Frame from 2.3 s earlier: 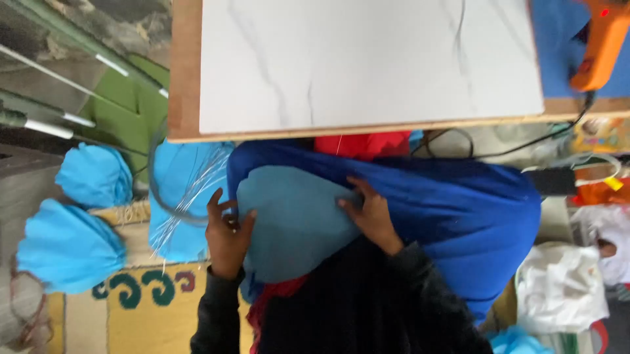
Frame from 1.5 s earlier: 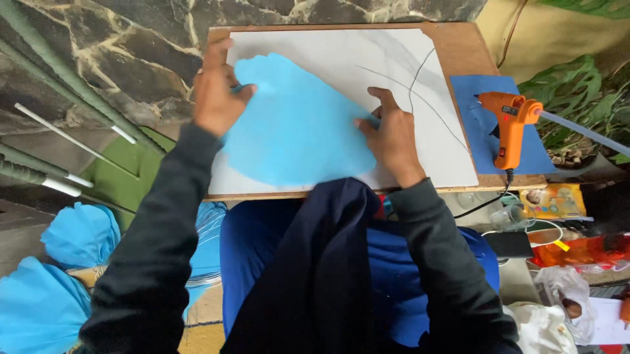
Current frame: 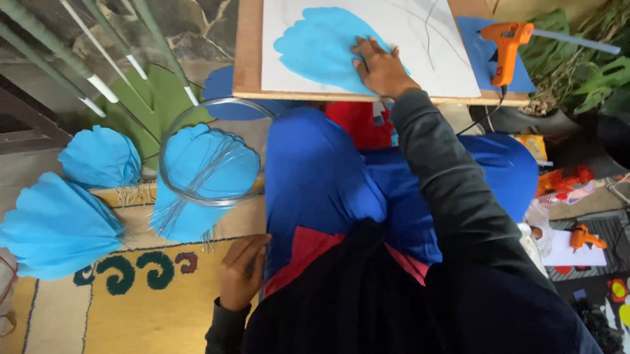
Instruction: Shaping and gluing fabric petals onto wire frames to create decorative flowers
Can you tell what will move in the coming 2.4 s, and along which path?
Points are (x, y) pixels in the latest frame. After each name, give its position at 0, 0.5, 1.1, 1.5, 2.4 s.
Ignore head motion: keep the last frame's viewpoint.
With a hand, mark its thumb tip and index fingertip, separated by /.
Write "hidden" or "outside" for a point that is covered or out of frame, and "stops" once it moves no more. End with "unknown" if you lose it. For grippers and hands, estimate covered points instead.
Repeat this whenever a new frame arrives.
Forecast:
light blue fabric petal: (330, 49) (342, 42) (328, 48) (325, 59) (349, 55)
left hand: (263, 252)/(269, 239) (260, 204)/(263, 194) (362, 164)/(351, 144) (369, 175)/(365, 178) (366, 132)/(356, 127)
right hand: (357, 62)/(355, 49) (366, 58)/(364, 45) (353, 62)/(353, 48) (354, 64)/(353, 49) (365, 70)/(370, 51)

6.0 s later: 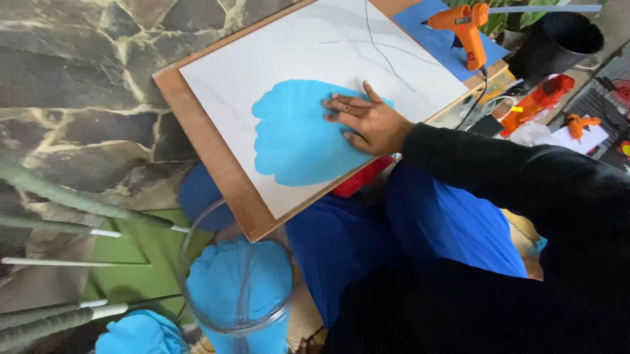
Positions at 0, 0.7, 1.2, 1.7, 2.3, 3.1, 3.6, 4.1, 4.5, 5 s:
light blue fabric petal: (310, 133) (316, 113) (406, 85) stops
thin metal wire: (373, 41) (373, 41) (374, 54) (375, 64) (414, 58) (407, 42) (407, 50) (409, 72) (420, 83) (417, 89)
right hand: (346, 133)/(330, 118) (342, 141)/(325, 128) (330, 114)/(325, 107) (392, 112)/(390, 115) (429, 155)/(428, 150) (401, 143)/(397, 153) (401, 156)/(400, 148) (403, 162)/(402, 149) (400, 168)/(397, 157) (397, 169)/(395, 159)

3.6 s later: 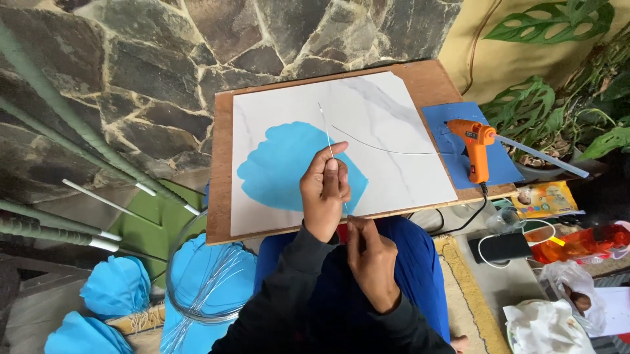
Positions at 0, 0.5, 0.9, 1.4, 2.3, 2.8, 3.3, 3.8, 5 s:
thin metal wire: (333, 157) (328, 172) (325, 184) (322, 187) (324, 186) (322, 186) (313, 188) hidden (319, 182)
left hand: (334, 160)/(346, 145) (323, 151)/(332, 134) (307, 143)/(315, 125) (305, 136)/(316, 124) (303, 138)/(319, 135) (303, 134)/(317, 132) (254, 134)/(263, 124) (299, 164)/(298, 130) (306, 147)/(316, 131)
right hand: (352, 227)/(351, 221) (354, 233)/(354, 222) (349, 237)/(348, 227) (347, 237)/(346, 228) (349, 236)/(348, 227) (341, 236)/(341, 228) (361, 227)/(356, 234) (400, 196)/(392, 211) (356, 246)/(347, 243)

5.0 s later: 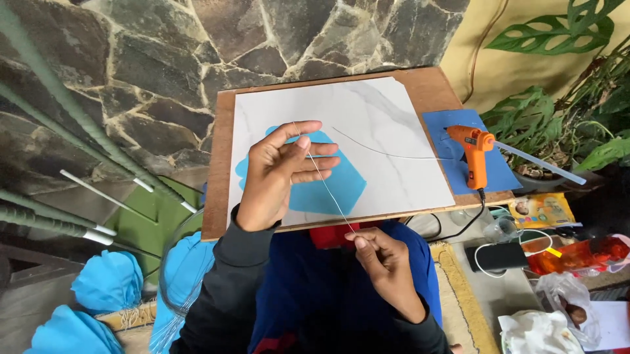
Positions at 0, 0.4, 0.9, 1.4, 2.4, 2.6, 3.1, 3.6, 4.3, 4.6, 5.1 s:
thin metal wire: (321, 177) (321, 175) (319, 177) (325, 175) (332, 171) (329, 171) (322, 174) (321, 171) (317, 157) (314, 156) (323, 160)
left hand: (308, 142)/(318, 126) (308, 139)/(318, 127) (301, 130)/(314, 125) (329, 170)/(337, 166) (351, 207)/(350, 177) (347, 203)/(347, 176) (325, 175)/(329, 169) (321, 163)/(323, 154) (311, 137)/(312, 133) stops
right hand: (356, 242)/(347, 239) (354, 244)/(344, 241) (350, 244)/(342, 242) (355, 238)/(344, 235) (356, 234)/(350, 231) (357, 234)/(351, 230) (356, 234)/(350, 231) (352, 235)/(344, 226) (357, 225)/(352, 206) (362, 224)/(352, 208) (363, 224)/(352, 211)

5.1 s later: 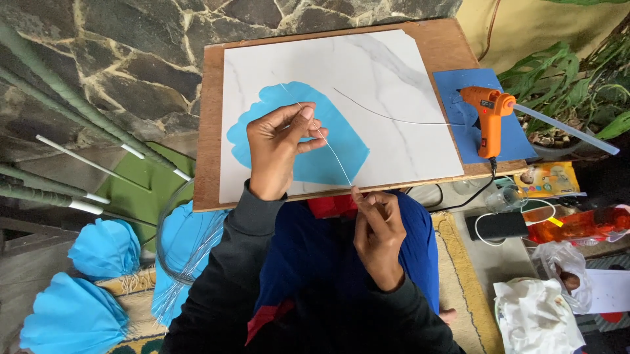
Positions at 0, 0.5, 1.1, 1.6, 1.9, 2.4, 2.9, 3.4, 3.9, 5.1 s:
light blue fabric petal: (313, 155) (313, 155) (313, 155) (313, 155) (313, 155) (313, 155) (310, 138) (312, 136) (312, 142) (312, 143)
thin metal wire: (321, 135) (317, 132) (308, 120) (300, 123) (313, 113) (326, 123) (327, 129) (327, 133) stops
left hand: (308, 110)/(312, 105) (299, 101)/(301, 93) (281, 66)/(286, 59) (276, 52)/(283, 43) (296, 66)/(304, 61) (287, 78)/(290, 76) (307, 137)/(310, 114) (308, 134)/(312, 111) (304, 137)/(305, 111) (302, 132)/(301, 111)
right hand: (364, 202)/(352, 188) (367, 203)/(350, 189) (357, 201)/(369, 171) (345, 201)/(346, 181) (343, 193)/(336, 172) (375, 179)/(365, 159) (363, 176)/(348, 157) (365, 174)/(351, 155) (378, 200)/(376, 194) (381, 196)/(376, 183)

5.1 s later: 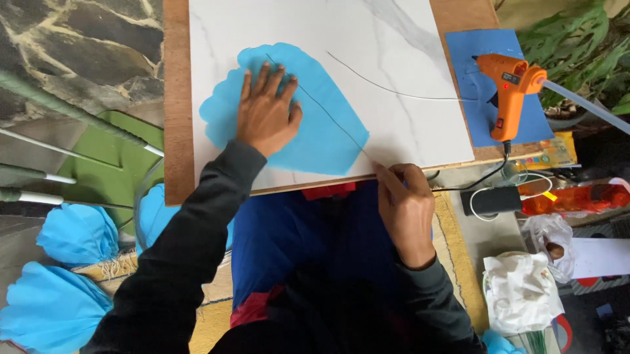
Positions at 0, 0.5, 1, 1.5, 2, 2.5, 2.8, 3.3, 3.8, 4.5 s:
light blue fabric petal: (305, 118) (303, 107) (305, 113) (311, 111) (303, 109) (308, 109) (312, 120) (312, 122) (317, 125) (308, 126)
thin metal wire: (322, 108) (322, 108) (325, 108) (324, 106) (324, 104) (326, 106) (327, 113) (328, 115) (334, 122) (331, 123)
orange hot glue gun: (509, 87) (509, 87) (509, 87) (509, 87) (509, 87) (509, 87) (509, 87) (509, 87) (509, 87) (530, 78)
left hand: (294, 104)/(292, 79) (319, 102)/(289, 74) (313, 125)/(300, 78) (308, 118)/(300, 80) (313, 116)/(301, 80) (312, 112)/(302, 84) (311, 98)/(299, 85) (306, 92)/(292, 86) (315, 95)/(296, 86) (307, 96)/(292, 86)
right hand: (382, 178)/(377, 164) (429, 178)/(424, 160) (381, 175)/(375, 161) (385, 174)/(369, 163) (388, 180)/(371, 163) (387, 181)/(372, 166) (386, 179)/(370, 167) (389, 182)/(372, 171) (509, 113)/(550, 99) (517, 93)/(523, 100)

